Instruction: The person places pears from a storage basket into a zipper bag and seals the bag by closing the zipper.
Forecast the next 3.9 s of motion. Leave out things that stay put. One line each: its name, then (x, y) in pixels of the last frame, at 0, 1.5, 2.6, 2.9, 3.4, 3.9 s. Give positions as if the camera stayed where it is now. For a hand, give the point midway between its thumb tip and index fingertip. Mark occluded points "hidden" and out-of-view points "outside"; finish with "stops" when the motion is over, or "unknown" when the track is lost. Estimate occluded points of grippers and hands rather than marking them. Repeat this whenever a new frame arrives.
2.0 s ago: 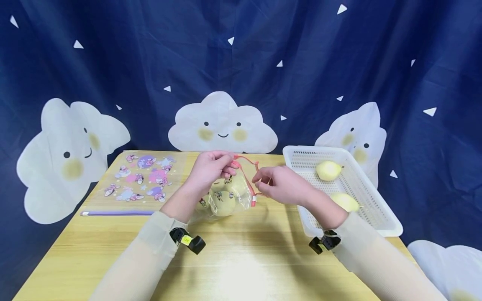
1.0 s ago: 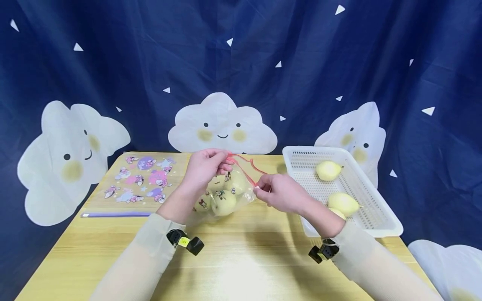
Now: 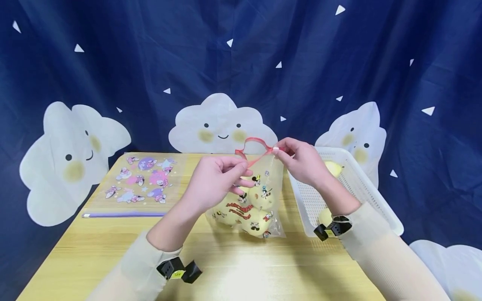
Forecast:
red-zipper Mickey bag of pears: (252, 196) (252, 205) (246, 181) (246, 180) (248, 184) (251, 186)
left hand: (249, 165) (232, 160) (201, 149) (201, 147) (267, 145) (286, 153)
right hand: (273, 151) (277, 165) (298, 158) (297, 157) (291, 156) (290, 154)

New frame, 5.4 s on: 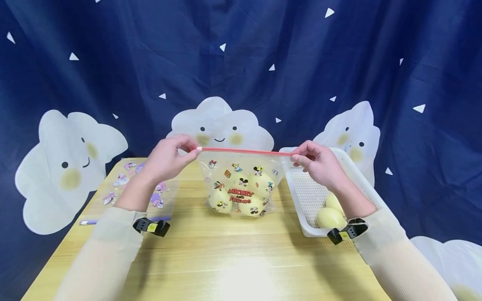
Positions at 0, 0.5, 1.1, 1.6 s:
red-zipper Mickey bag of pears: (242, 184) (242, 184) (236, 161) hidden
left hand: (197, 152) (198, 159) (195, 132) unknown
right hand: (293, 157) (290, 155) (279, 132) unknown

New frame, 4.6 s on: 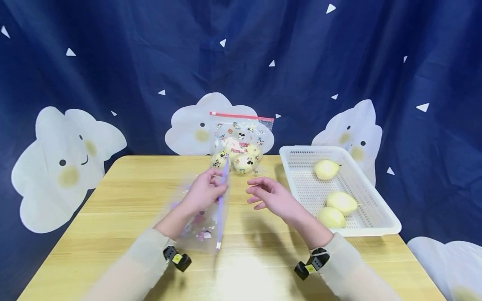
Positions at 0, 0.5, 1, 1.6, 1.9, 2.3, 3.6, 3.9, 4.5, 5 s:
purple-zipper cartoon bag: (199, 216) (228, 209) (233, 198) (236, 199) (237, 203) (234, 203) (230, 203) stops
yellow pear: (342, 202) (342, 202) (342, 202) (342, 202) (342, 202) (342, 202) (336, 201) (328, 189) (292, 146) (250, 170)
left hand: (225, 182) (245, 170) (218, 167) (231, 167) (234, 170) (235, 173) (233, 173) (232, 173) (233, 172) (234, 167)
right hand: (247, 187) (247, 182) (274, 174) (275, 179) (283, 170) (321, 178) (336, 202) (328, 187) (295, 145) (249, 168)

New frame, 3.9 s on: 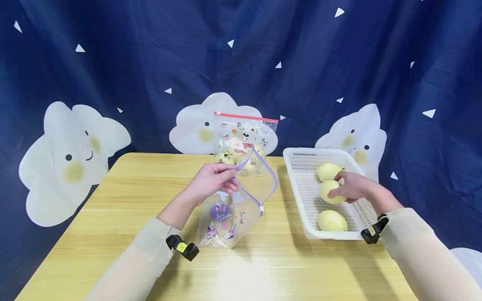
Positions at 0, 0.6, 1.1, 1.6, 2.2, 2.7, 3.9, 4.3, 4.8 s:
yellow pear: (333, 191) (299, 148) (258, 171) (252, 183) (237, 203) stops
right hand: (331, 190) (300, 147) (254, 169) (245, 184) (255, 177) (307, 145) (325, 168) (324, 172) (322, 176)

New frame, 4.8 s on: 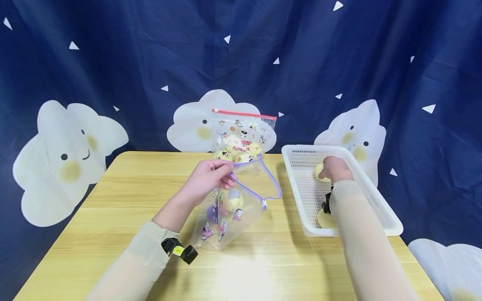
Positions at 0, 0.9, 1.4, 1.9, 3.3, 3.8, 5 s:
yellow pear: (323, 172) (319, 163) (315, 140) (291, 139) (241, 180) hidden (224, 217)
left hand: (234, 167) (235, 170) (231, 169) (228, 171) (235, 157) (236, 159) (229, 161)
right hand: (321, 174) (319, 159) (315, 136) (291, 138) (237, 180) (233, 182) (251, 182)

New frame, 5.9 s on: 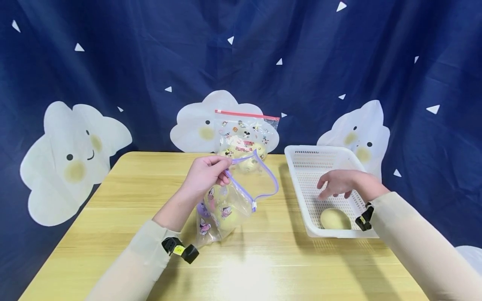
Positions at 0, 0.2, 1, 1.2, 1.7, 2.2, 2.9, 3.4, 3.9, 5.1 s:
yellow pear: (335, 219) (335, 219) (332, 214) (325, 203) (310, 169) (295, 146) (262, 168) (245, 191) hidden (238, 200)
right hand: (318, 195) (322, 204) (326, 211) (320, 201) (308, 166) (296, 147) (261, 172) (241, 188) (234, 180) (254, 210)

